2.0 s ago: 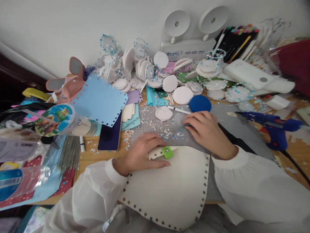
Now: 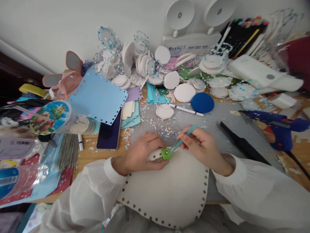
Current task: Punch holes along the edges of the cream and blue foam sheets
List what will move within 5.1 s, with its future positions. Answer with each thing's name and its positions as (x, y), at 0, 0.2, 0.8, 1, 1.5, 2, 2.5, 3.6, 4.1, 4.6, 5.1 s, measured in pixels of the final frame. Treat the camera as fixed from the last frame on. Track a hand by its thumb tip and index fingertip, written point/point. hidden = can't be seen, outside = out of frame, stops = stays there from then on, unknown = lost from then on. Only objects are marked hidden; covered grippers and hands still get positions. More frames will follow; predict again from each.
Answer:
teal tweezers: (184, 138) (183, 139) (186, 143) (185, 141) (189, 145) (189, 142) (187, 140) (184, 136) stops
left hand: (167, 162)/(166, 151) (167, 161)/(166, 151) (167, 162)/(167, 151) (167, 162)/(166, 151) (169, 161)/(166, 151) (172, 159)/(167, 151) stops
right hand: (180, 135)/(180, 139) (179, 135)/(179, 138) (181, 143)/(178, 146) (180, 142)/(179, 144) (182, 145)/(182, 150) (183, 142)/(183, 145) (182, 139)/(181, 141) (182, 130)/(181, 135) (181, 132)/(180, 136) stops

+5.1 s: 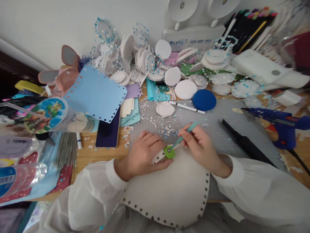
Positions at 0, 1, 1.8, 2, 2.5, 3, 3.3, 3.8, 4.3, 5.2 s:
green hole punch: (169, 152) (168, 154) (168, 152) (168, 152) (168, 151) (167, 151) (165, 150) (173, 144) (174, 146) (174, 148)
teal tweezers: (185, 135) (186, 126) (189, 127) (189, 127) (212, 111) (198, 121) stops
left hand: (172, 159)/(168, 149) (171, 161)/(168, 150) (170, 159)/(168, 147) (170, 158)/(169, 146) (171, 157)/(168, 147) (171, 157)/(167, 146) (171, 154)/(167, 146) (159, 139)/(161, 141) (159, 143)/(163, 145) (161, 145)/(165, 146)
right hand: (181, 131)/(180, 135) (184, 127)/(178, 129) (187, 126)/(182, 127) (186, 127)/(181, 127) (208, 112)/(201, 115) (194, 128)/(186, 122) (166, 161)/(161, 148) (172, 154)/(167, 137) (172, 157)/(167, 139) (171, 158)/(168, 144)

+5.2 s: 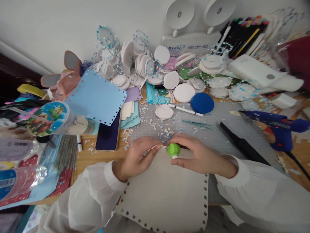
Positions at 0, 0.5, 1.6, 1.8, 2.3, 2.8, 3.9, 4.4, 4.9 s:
cream foam sheet: (166, 188) (165, 189) (171, 197) (171, 200) (170, 203) (176, 196) (173, 186) stops
green hole punch: (173, 150) (172, 150) (170, 155) (170, 157) (169, 158) (169, 162) (168, 154) stops
teal tweezers: (197, 124) (197, 124) (197, 124) (197, 124) (197, 124) (197, 124) (196, 116) (198, 125) (190, 142)
left hand: (160, 148)/(164, 149) (159, 148)/(164, 149) (173, 161)/(162, 152) (170, 162)/(162, 155) (169, 162)/(160, 155) (175, 167)/(161, 161) (173, 164)/(166, 149) stops
right hand: (170, 161)/(167, 147) (169, 161)/(167, 147) (172, 157)/(172, 157) (173, 159)/(171, 158) (172, 159)/(170, 161) (174, 159)/(163, 157) (196, 121)/(195, 119) (192, 127)/(192, 126) (182, 145)/(180, 142)

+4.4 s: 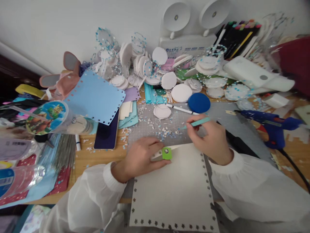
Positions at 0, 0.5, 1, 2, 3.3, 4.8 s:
cream foam sheet: (171, 183) (170, 183) (170, 183) (167, 186) (167, 186) (169, 193)
green hole punch: (166, 153) (167, 153) (167, 154) (161, 150) (169, 149) (169, 153)
teal tweezers: (195, 124) (187, 139) (190, 134) (199, 123) stops
left hand: (170, 162)/(164, 149) (170, 162)/(164, 149) (170, 162)/(164, 150) (165, 158)/(161, 152) (157, 149)/(157, 156) (169, 158)/(162, 151)
right hand: (189, 126)/(188, 125) (179, 143)/(176, 140) (182, 136)/(181, 133) (189, 130)/(185, 122) (168, 158)/(162, 143) (169, 157)/(172, 155)

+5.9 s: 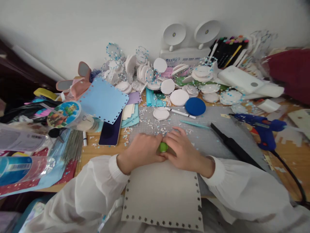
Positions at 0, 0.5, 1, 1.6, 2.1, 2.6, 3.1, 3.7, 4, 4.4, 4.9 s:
cream foam sheet: (163, 182) (161, 179) (159, 180) (160, 182) (163, 180) (155, 179) (154, 180) (155, 179) (150, 177) (147, 178) (147, 179)
left hand: (164, 153)/(157, 144) (162, 152)/(153, 146) (164, 151)/(155, 146) (172, 158)/(162, 145) (170, 158)/(156, 144) (165, 163)/(152, 143) (169, 160)/(158, 142) (172, 157)/(161, 146) (168, 162)/(154, 143) (165, 162)/(153, 144) (172, 160)/(160, 148)
right hand: (163, 150)/(163, 148) (164, 151)/(162, 142) (164, 152)/(163, 145) (167, 150)/(169, 150) (165, 150)/(165, 146) (166, 152)/(165, 144) (166, 150)/(168, 147) (168, 149)/(166, 147) (166, 151)/(164, 142) (166, 150)/(167, 147) (171, 150)/(167, 148)

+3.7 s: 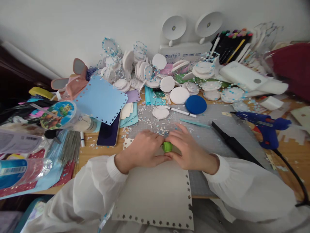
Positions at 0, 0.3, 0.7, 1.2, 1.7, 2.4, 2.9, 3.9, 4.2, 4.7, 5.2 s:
cream foam sheet: (155, 181) (150, 179) (147, 180) (147, 181) (142, 181) (141, 183) (142, 183) (141, 183) (140, 182) (152, 175) (145, 154)
green hole punch: (167, 147) (168, 144) (168, 146) (167, 148) (165, 148) (168, 149) (166, 146) (178, 121) (182, 119) (192, 127) (185, 132)
left hand: (172, 158)/(160, 147) (167, 163)/(153, 143) (165, 163)/(152, 144) (172, 160)/(159, 149) (167, 165)/(154, 144) (171, 159)/(158, 149) (171, 159)/(157, 144) (163, 152)/(154, 152) (163, 153)/(154, 152) (148, 134)/(143, 141) (106, 126)/(109, 136)
right hand: (168, 150)/(166, 148) (166, 152)/(163, 142) (166, 151)/(167, 147) (171, 150)/(167, 149) (163, 155)/(162, 146) (169, 151)/(166, 149) (165, 151)/(164, 147) (182, 118)/(170, 120) (185, 120)/(177, 118) (186, 120)/(183, 123) (177, 134)/(171, 128)

